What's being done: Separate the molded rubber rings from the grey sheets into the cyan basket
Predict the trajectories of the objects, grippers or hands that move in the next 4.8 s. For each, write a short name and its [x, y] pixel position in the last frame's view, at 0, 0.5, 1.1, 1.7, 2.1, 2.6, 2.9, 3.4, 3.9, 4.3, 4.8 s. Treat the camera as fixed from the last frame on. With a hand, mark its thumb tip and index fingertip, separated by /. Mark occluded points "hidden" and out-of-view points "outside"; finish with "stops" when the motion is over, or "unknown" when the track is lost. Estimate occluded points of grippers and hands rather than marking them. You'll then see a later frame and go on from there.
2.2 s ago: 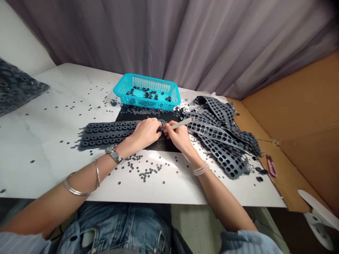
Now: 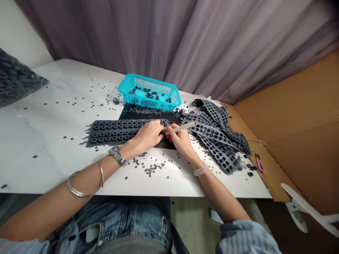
grey rubber sheet with molded rings: [130, 131] [131, 132] [132, 131] [133, 132] [139, 132] [137, 130] [137, 131] [135, 130] [135, 131] [143, 131] [141, 130]
white pen-shaped tool: [182, 128] [180, 128] [184, 126] [181, 127] [186, 124] [192, 122] [192, 123] [184, 124] [180, 125] [182, 122] [187, 122]
left hand: [162, 134]/[165, 133] [162, 129]/[163, 131] [162, 135]/[164, 133] [163, 134]/[165, 136] [160, 118]/[160, 117] [162, 118]/[163, 119] [161, 120]/[162, 117] [163, 124]/[163, 125] [162, 130]/[164, 129] [157, 110]/[158, 111] [159, 116]/[160, 113]
right hand: [168, 127]/[167, 135] [166, 127]/[166, 135] [170, 126]/[169, 133] [168, 129]/[166, 134] [172, 123]/[169, 130] [178, 119]/[174, 126] [177, 120]/[173, 126] [170, 123]/[168, 128] [169, 124]/[167, 131] [168, 124]/[167, 130] [175, 120]/[172, 125]

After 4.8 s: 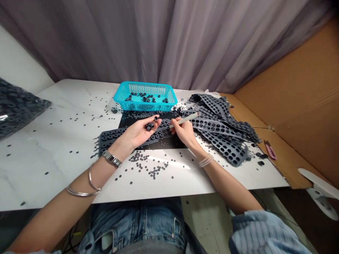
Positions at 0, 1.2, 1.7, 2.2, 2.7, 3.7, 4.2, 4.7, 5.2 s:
white pen-shaped tool: [185, 120] [178, 123] [186, 120] [188, 119] [184, 120] [191, 124] [191, 124] [205, 118] [185, 121]
handful of black rubber rings: [150, 126] hidden [148, 128] [152, 129] [149, 128] [159, 130] [161, 135] hidden hidden
left hand: [155, 118]/[156, 115] [163, 134]/[165, 138] [157, 120]/[157, 119] [158, 120]/[160, 119] [153, 127]/[156, 119] [160, 127]/[166, 124] [161, 127]/[166, 123] [141, 64]/[142, 70] [162, 128]/[163, 125]
right hand: [172, 119]/[170, 125] [166, 126]/[167, 134] [171, 120]/[169, 128] [173, 118]/[171, 125] [171, 119]/[168, 127] [176, 128]/[176, 136] [178, 114]/[170, 119] [189, 109]/[182, 112] [172, 119]/[169, 125]

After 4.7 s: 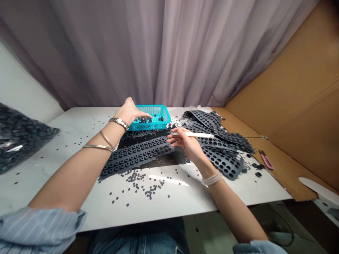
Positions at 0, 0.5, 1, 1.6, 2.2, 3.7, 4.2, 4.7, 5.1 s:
white pen-shaped tool: [193, 135] [177, 138] [172, 140] [172, 138] [179, 137] [171, 141] stops
left hand: [136, 94]/[138, 97] [157, 146]/[158, 143] [159, 149]/[161, 148] [144, 136]/[144, 135] [147, 137]/[150, 136] [154, 153]/[156, 154] stops
right hand: [178, 128]/[173, 130] [165, 137]/[163, 143] [161, 142]/[161, 150] [163, 142]/[161, 147] [167, 137]/[165, 142] [160, 146]/[159, 153] stops

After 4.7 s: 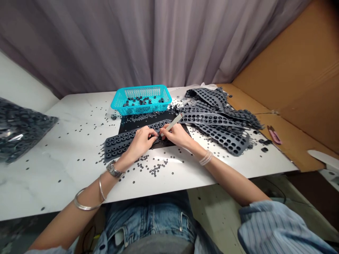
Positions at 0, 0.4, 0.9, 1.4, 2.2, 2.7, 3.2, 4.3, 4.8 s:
grey rubber sheet with molded rings: [137, 138] [138, 138] [137, 139] [145, 139] [139, 138] [139, 138] [138, 139] [142, 138] [144, 139]
white pen-shaped tool: [172, 123] [174, 123] [172, 126] [178, 121] [226, 107] [194, 116] [175, 120] [175, 119] [181, 108]
left hand: [156, 136]/[158, 136] [156, 138]/[159, 136] [157, 136]/[158, 137] [148, 122]/[146, 119] [187, 103]/[184, 96] [137, 71]/[137, 77] [157, 133]/[157, 133] [146, 119]/[147, 116] [146, 120]/[147, 117]
right hand: [161, 129]/[161, 135] [161, 128]/[161, 134] [161, 131]/[161, 137] [164, 124]/[162, 130] [216, 92]/[206, 94] [178, 108]/[173, 112] [161, 124]/[161, 131] [162, 122]/[161, 128] [167, 109]/[164, 115]

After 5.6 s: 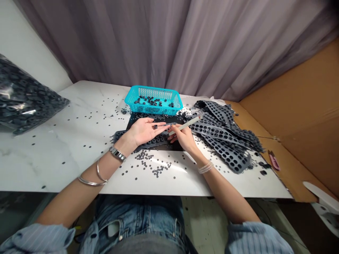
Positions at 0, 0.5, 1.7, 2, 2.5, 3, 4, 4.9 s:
white pen-shaped tool: [185, 125] [182, 127] [180, 127] [180, 128] [178, 129] [186, 124] [206, 124] [179, 132]
left hand: [155, 121]/[164, 122] [159, 130]/[164, 133] [160, 139]/[163, 139] [161, 140]/[164, 139] [161, 139]/[161, 141] [160, 125]/[158, 123] [157, 126]/[160, 126] [161, 137]/[163, 135]
right hand: [171, 126]/[169, 132] [168, 129]/[166, 136] [167, 130]/[167, 137] [166, 131]/[166, 136] [166, 133]/[165, 138] [171, 125]/[169, 130] [198, 111]/[190, 110] [167, 133]/[166, 136]

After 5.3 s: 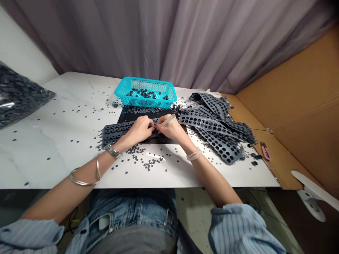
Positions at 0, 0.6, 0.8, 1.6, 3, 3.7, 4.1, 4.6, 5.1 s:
grey rubber sheet with molded rings: [139, 131] [146, 132] [146, 131] [144, 130] [147, 129] [146, 130] [146, 127] [145, 128] [148, 130]
white pen-shaped tool: [166, 121] [179, 122] [179, 122] [175, 124] [178, 121] [175, 123] [170, 123] [171, 121] [177, 120]
handful of black rubber rings: hidden [148, 119] [148, 118] hidden [141, 115] hidden hidden hidden [146, 118]
left hand: [154, 127]/[155, 128] [152, 115]/[152, 112] [151, 114]/[152, 113] [151, 125]/[155, 124] [144, 111]/[146, 109] [149, 119]/[152, 119] [155, 128]/[156, 127] [149, 111]/[149, 111] [149, 113]/[152, 111]
right hand: [160, 126]/[158, 130] [166, 120]/[166, 124] [166, 119]/[167, 123] [160, 126]/[160, 129] [165, 125]/[163, 128] [161, 124]/[160, 127] [160, 125]/[159, 129] [160, 125]/[159, 127] [164, 119]/[165, 123]

